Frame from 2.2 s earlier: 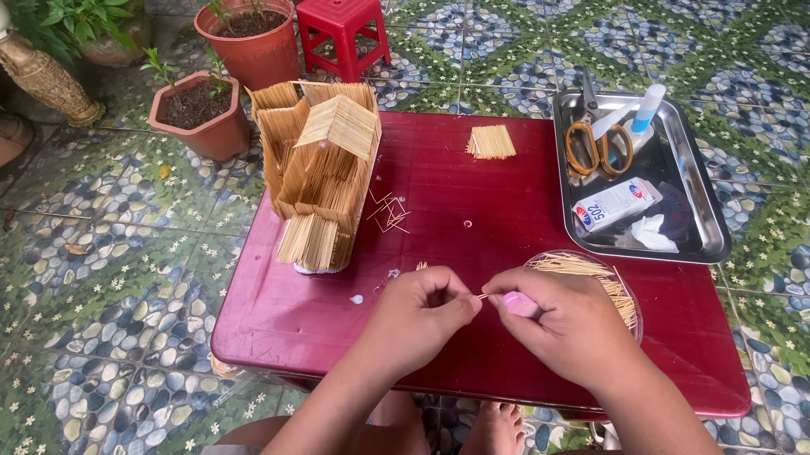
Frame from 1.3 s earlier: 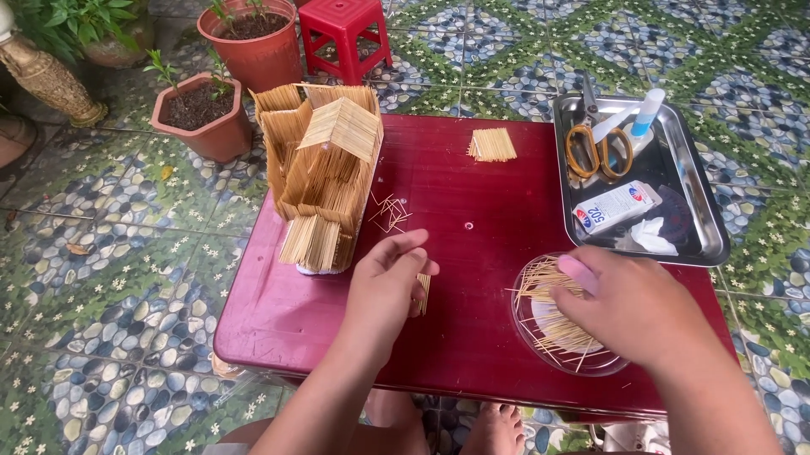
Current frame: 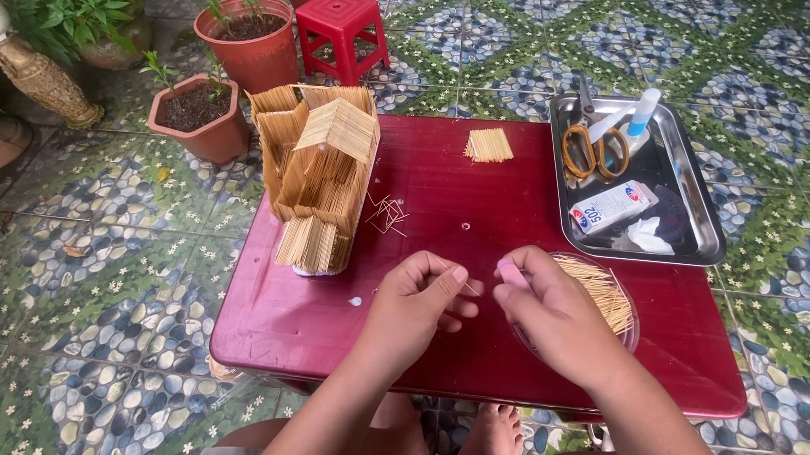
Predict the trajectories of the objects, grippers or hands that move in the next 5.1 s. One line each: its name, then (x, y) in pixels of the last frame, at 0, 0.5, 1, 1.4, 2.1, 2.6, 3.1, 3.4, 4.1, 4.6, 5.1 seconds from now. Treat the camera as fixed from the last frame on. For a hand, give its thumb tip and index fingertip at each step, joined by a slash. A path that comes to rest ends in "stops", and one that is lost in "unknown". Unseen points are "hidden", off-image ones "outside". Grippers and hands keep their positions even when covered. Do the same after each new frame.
small pink nail tool: (513, 274) (505, 292) (523, 266) (524, 269) (509, 293) (511, 283) (530, 287) (516, 296) (510, 297) (649, 254) (648, 257)
wooden toothpick: (467, 284) (478, 284) (480, 291) (483, 294) (475, 308) (480, 303) (476, 296) (480, 299) (477, 303) (465, 287) (467, 284)
left hand: (462, 271)/(460, 280) (484, 299)/(481, 296) (486, 306)/(483, 299) (486, 308)/(487, 302) (482, 308)/(486, 314) (486, 309)/(481, 322) (483, 306)/(481, 305) (487, 308)/(485, 308) (484, 306)/(477, 313) (470, 285)/(464, 295) (472, 285)/(463, 298)
right hand: (501, 287)/(503, 290) (491, 296)/(482, 304) (509, 268)/(505, 281) (510, 271)/(507, 286) (491, 293)/(490, 308) (491, 285)/(491, 303) (483, 326)/(489, 258) (474, 345)/(478, 270) (472, 368)/(474, 263) (594, 236)/(599, 263) (588, 243)/(594, 268)

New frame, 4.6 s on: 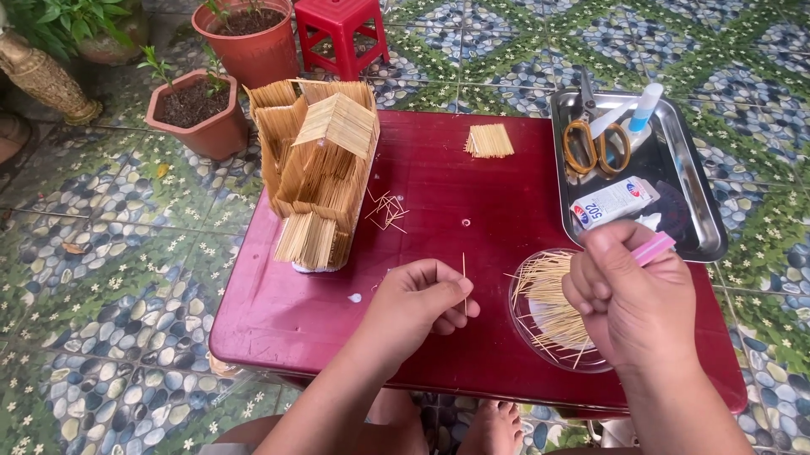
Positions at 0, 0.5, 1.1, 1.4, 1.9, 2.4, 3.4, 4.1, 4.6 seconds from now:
small pink nail tool: (649, 250) (648, 253) (549, 285) (533, 297) (511, 290) (502, 298) (514, 266) (508, 292) (519, 291)
wooden toothpick: (464, 284) (466, 281) (491, 282) (484, 287) (468, 286) (482, 289) (477, 294) (477, 300) (479, 290)
left hand: (470, 282)/(463, 292) (471, 283)/(462, 296) (475, 293)/(474, 288) (475, 287)/(469, 289) (477, 295)/(472, 293) (485, 310)/(482, 302) (483, 305)/(483, 301) stops
right hand: (594, 233)/(599, 259) (588, 239)/(594, 264) (508, 283)/(497, 267) (500, 299)/(485, 286) (513, 319)/(507, 313) (490, 306)/(488, 320) (509, 276)/(502, 286) (499, 301)/(496, 312) (477, 331)/(488, 254)

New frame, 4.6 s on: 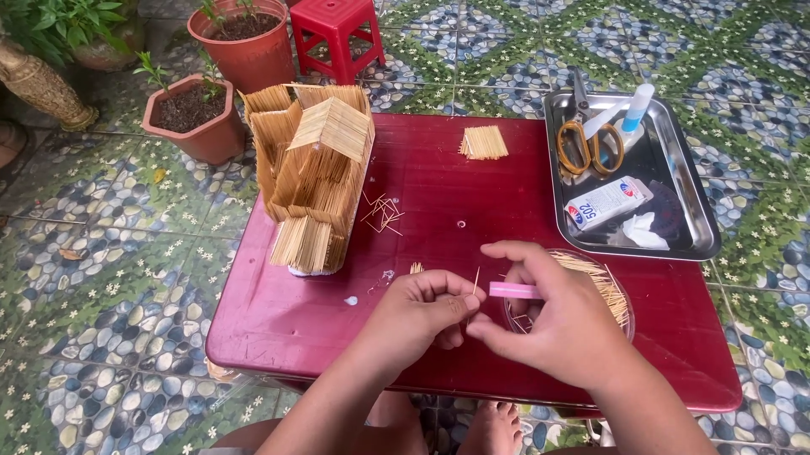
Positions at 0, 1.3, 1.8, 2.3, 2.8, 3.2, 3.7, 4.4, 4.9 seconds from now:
small pink nail tool: (514, 291) (510, 298) (515, 291) (516, 290) (532, 276) (567, 286) (562, 296) (557, 304) (574, 259)
wooden toothpick: (475, 291) (477, 297) (441, 255) (394, 270) hidden hidden hidden hidden hidden
left hand: (478, 300)/(482, 301) (480, 306)/(482, 305) (441, 265)/(446, 261) (387, 284)/(388, 253) (404, 289)/(401, 268) (410, 281)/(413, 267) (429, 286)/(436, 271) stops
right hand: (472, 332)/(483, 254) (475, 328)/(478, 273) (483, 314)/(489, 261) (491, 305)/(491, 261) (510, 287)/(507, 255) (548, 310)/(550, 290) (554, 312)/(571, 321) (552, 322)/(571, 328) (537, 270)/(539, 282)

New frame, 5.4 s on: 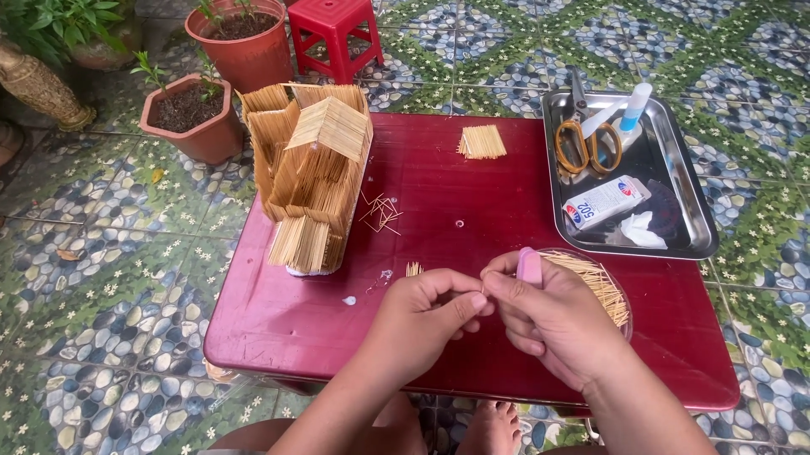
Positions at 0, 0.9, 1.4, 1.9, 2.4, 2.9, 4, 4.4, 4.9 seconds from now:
small pink nail tool: (529, 267) (507, 260) (503, 260) (515, 251) (524, 251) (492, 284) (511, 265) (513, 266) (528, 260)
wooden toothpick: (485, 292) (479, 283) (474, 283) (474, 282) (473, 287) (458, 286) (471, 293) stops
left hand: (482, 299)/(490, 298) (478, 304)/(478, 295) (469, 301)/(471, 294) (466, 298)/(474, 296) (464, 296)/(470, 303) (462, 279)/(456, 289) (473, 300)/(476, 296) (474, 301)/(479, 306) (471, 300)/(475, 304)
right hand: (489, 277)/(488, 279) (501, 262)/(502, 282) (504, 265)/(497, 274) (518, 250)/(511, 266) (513, 251)/(504, 262) (479, 291)/(478, 306) (496, 265)/(502, 286) (498, 266)/(506, 287) (514, 277)/(512, 266)

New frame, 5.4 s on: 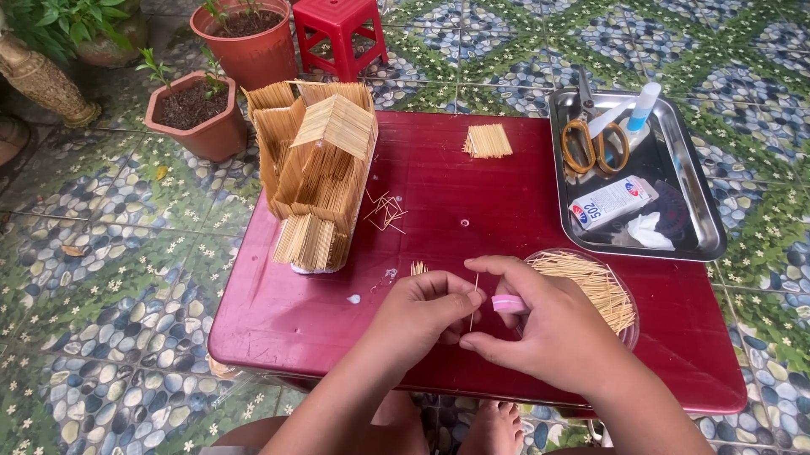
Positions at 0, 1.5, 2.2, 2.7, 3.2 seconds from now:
small pink nail tool: (510, 303) (509, 304) (510, 303) (521, 293) (531, 284)
wooden toothpick: (475, 301) (478, 302) (478, 300) (453, 273) hidden
left hand: (480, 295)/(477, 304) (484, 299)/(480, 312) (483, 299)/(481, 310) (453, 286)/(460, 287) (416, 281)/(404, 279)
right hand: (466, 344)/(467, 268) (472, 344)/(472, 275) (477, 341)/(474, 272) (479, 331)/(487, 252) (500, 297)/(504, 245)

